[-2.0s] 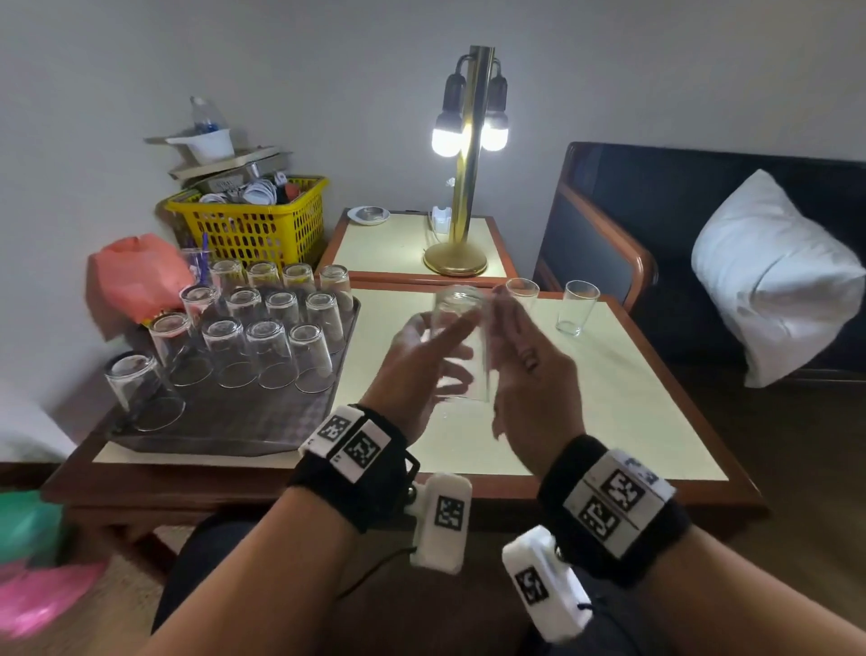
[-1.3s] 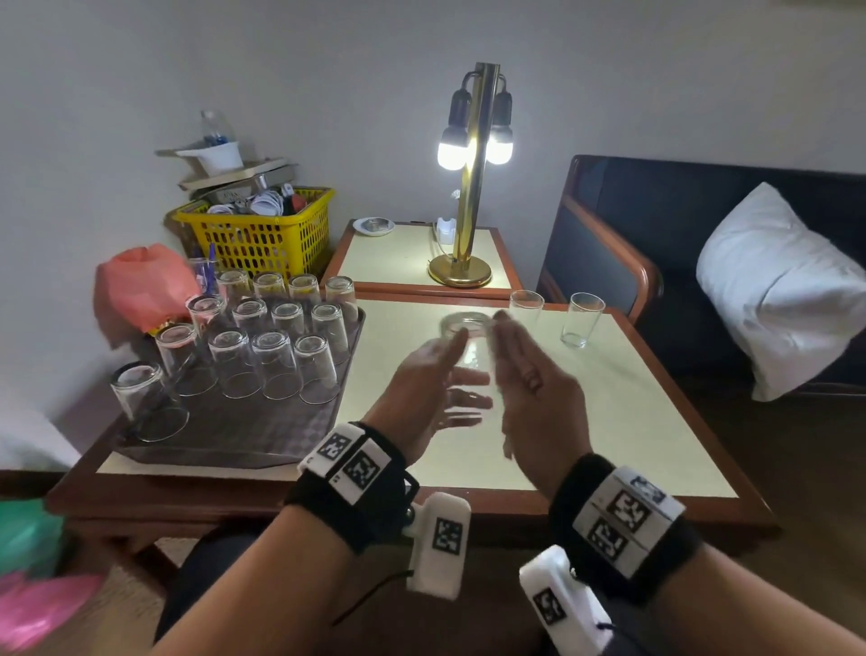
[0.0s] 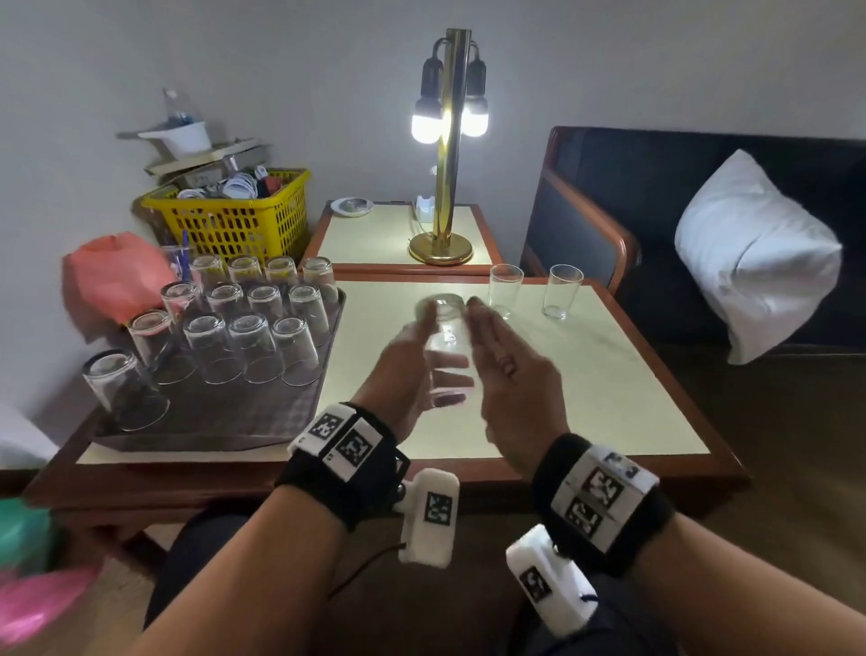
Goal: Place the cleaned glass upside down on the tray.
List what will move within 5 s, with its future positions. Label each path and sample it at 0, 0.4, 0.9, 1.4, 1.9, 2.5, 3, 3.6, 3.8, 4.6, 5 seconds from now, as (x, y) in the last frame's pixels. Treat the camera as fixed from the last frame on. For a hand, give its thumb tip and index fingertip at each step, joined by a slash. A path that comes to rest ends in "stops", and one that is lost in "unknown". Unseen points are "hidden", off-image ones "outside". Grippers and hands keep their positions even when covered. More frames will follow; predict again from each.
clear drinking glass: (444, 344) (435, 333) (450, 342) (447, 336) (444, 338) (437, 337) (436, 337) (419, 322) (454, 332) (458, 346) (429, 323)
left hand: (442, 300)/(459, 329) (443, 294)/(441, 308) (456, 300)/(449, 317) (445, 294)/(447, 312) (437, 293)/(446, 314) (441, 298)/(441, 319) (438, 295)/(437, 314) (442, 282)/(437, 301) (455, 292)/(450, 309) (463, 312)/(455, 328) (433, 282)/(447, 313)
right hand: (475, 337)/(480, 294) (469, 335)/(475, 292) (473, 321)/(482, 278) (469, 302)/(474, 264) (466, 311)/(474, 275) (460, 315)/(466, 277) (459, 299)/(464, 265) (459, 326)/(459, 281) (478, 308)/(483, 273) (480, 318)/(485, 286) (463, 332)/(468, 297)

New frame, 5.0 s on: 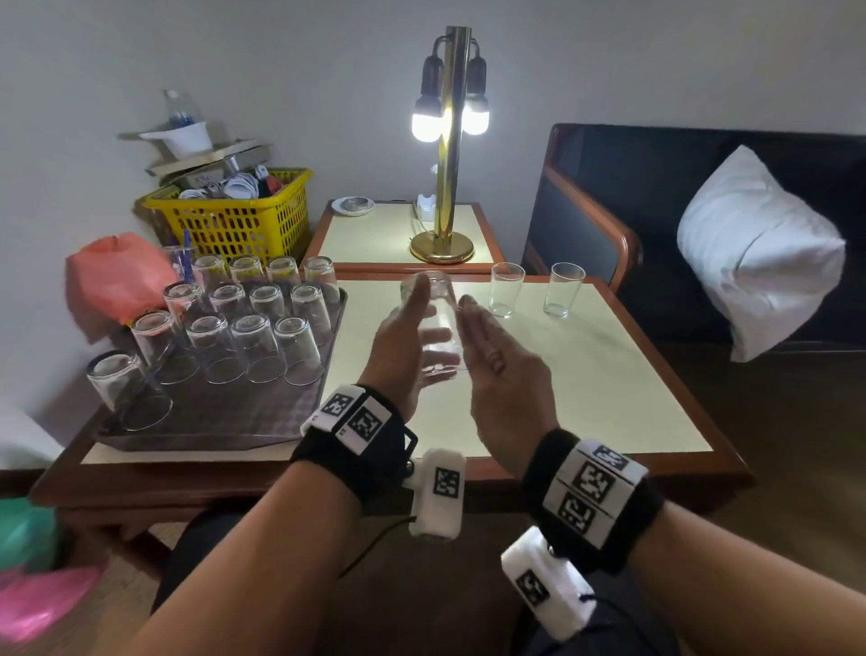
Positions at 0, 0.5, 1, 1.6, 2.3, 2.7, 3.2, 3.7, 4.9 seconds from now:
clear drinking glass: (432, 322) (418, 324) (424, 318) (421, 328) (438, 369) (410, 363) (427, 358) (435, 372) (430, 376)
left hand: (435, 280)/(449, 312) (435, 282)/(442, 309) (440, 289)/(438, 310) (433, 290)/(437, 309) (469, 386)/(427, 338) (452, 376)/(410, 329) (467, 367)/(420, 319) (470, 383)/(423, 335) (470, 382)/(427, 338)
right hand: (465, 331)/(470, 296) (458, 324)/(462, 290) (464, 326)/(466, 289) (448, 329)/(449, 293) (458, 345)/(431, 328) (438, 359)/(410, 341) (444, 348)/(417, 328) (435, 366)/(417, 343) (440, 368)/(423, 353)

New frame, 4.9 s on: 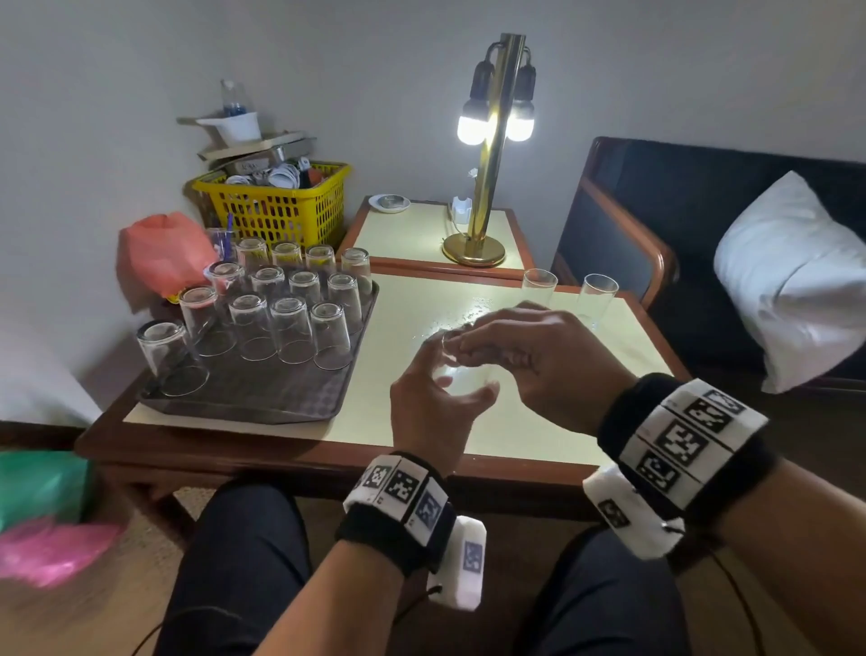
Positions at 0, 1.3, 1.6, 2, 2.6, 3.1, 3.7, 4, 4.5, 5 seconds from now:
clear drinking glass: (464, 368) (449, 367) (452, 370) (461, 357) (467, 354) (469, 356) (477, 356) (469, 357) (468, 350) (463, 346)
left hand: (502, 378)/(463, 332) (441, 336)/(423, 340) (448, 337)/(433, 353) (468, 331)/(436, 327) (480, 324)/(443, 322) (482, 323)/(445, 318) (488, 327)/(452, 312) (475, 317)/(440, 313) (474, 308)/(437, 298) (464, 307)/(429, 301)
right hand: (477, 359)/(461, 344) (477, 444)/(453, 408) (447, 425)/(426, 364) (462, 436)/(427, 347) (463, 431)/(431, 356) (459, 429)/(432, 356) (473, 429)/(443, 351) (478, 413)/(426, 348) (476, 411)/(427, 352) (473, 402)/(423, 343)

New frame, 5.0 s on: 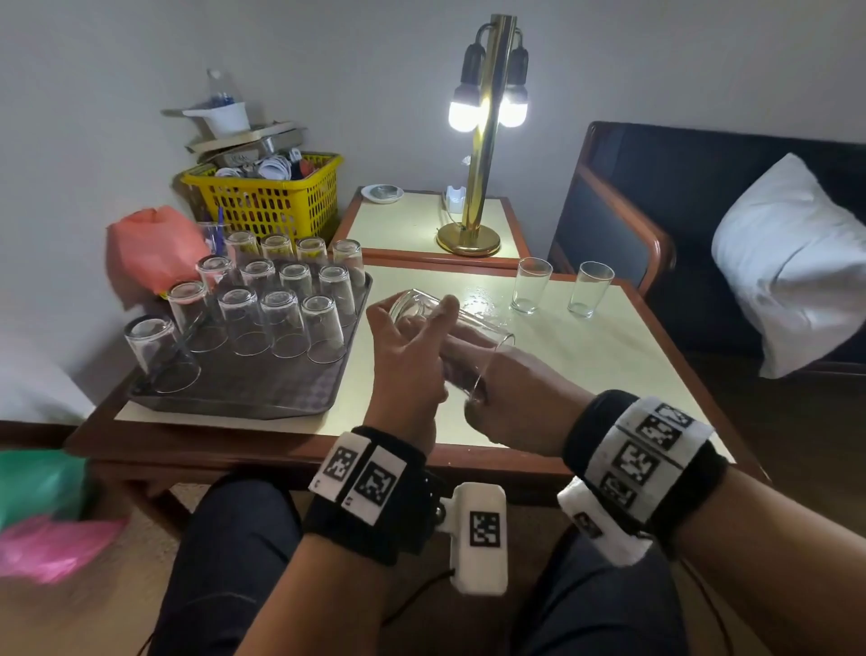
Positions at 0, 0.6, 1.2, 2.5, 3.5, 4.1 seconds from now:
left hand: (452, 298)/(417, 292) (459, 313)/(420, 304) (447, 315)/(414, 306) (455, 303)/(411, 302) (455, 296)/(420, 289) (446, 295)/(403, 285)
right hand: (463, 394)/(411, 335) (455, 413)/(413, 344) (445, 416)/(411, 345) (473, 392)/(428, 367) (470, 384)/(422, 345) (467, 390)/(414, 339)

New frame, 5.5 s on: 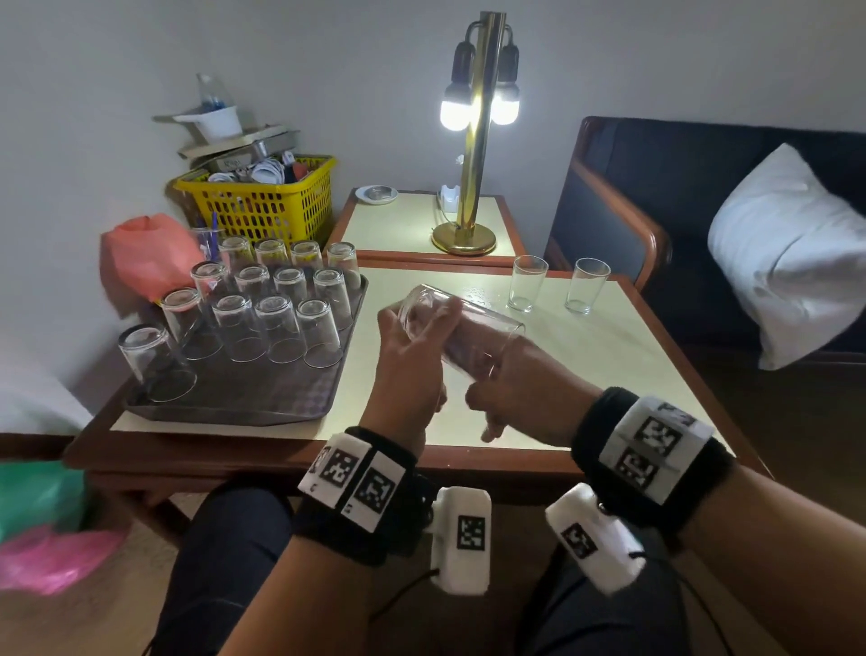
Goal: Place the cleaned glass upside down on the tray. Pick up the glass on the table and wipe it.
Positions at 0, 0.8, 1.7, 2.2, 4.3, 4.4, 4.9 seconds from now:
clear drinking glass: (461, 331) (446, 341) (306, 332) hidden hidden (214, 369) (214, 369)
clear drinking glass: (525, 283) (525, 283) (525, 283) (525, 283) (514, 272) (503, 282) (506, 366)
left hand: (454, 296)/(425, 300) (452, 306)/(422, 292) (317, 299)/(274, 291) unknown
right hand: (467, 392)/(423, 319) (440, 405)/(408, 338) (563, 386)/(554, 363) unknown

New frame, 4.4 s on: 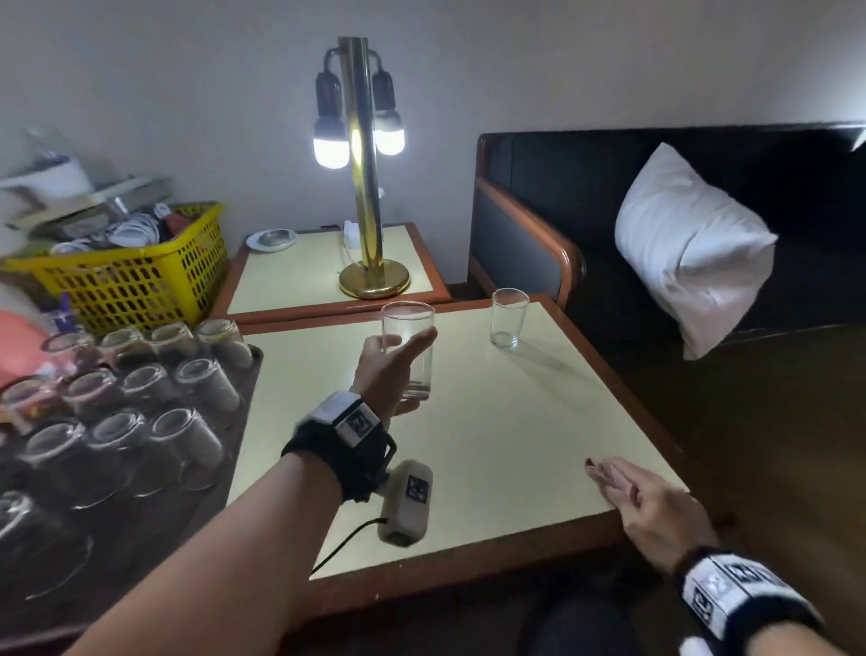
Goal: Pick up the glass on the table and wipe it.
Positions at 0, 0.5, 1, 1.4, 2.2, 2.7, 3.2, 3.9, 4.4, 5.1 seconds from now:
clear drinking glass: (407, 350) (402, 520) (332, 513) (323, 491) (341, 478) (368, 478) (371, 479) (322, 458) (312, 462) (359, 470)
left hand: (437, 329)/(406, 340) (409, 507)/(399, 481) (319, 425)/(347, 433) (309, 415)/(342, 428) (332, 414)/(358, 426) (350, 413)/(370, 426) (355, 415)/(374, 431) (313, 393)/(353, 410) (310, 393)/(356, 412) (350, 409)/(367, 419)
right hand: (604, 482)/(597, 457) (394, 464)/(391, 404) (368, 471)/(379, 448) (371, 462)/(372, 410) (381, 447)/(384, 386) (399, 431)/(403, 371) (400, 422)/(407, 368) (365, 464)/(370, 393) (358, 469)/(364, 401) (387, 427)/(395, 372)

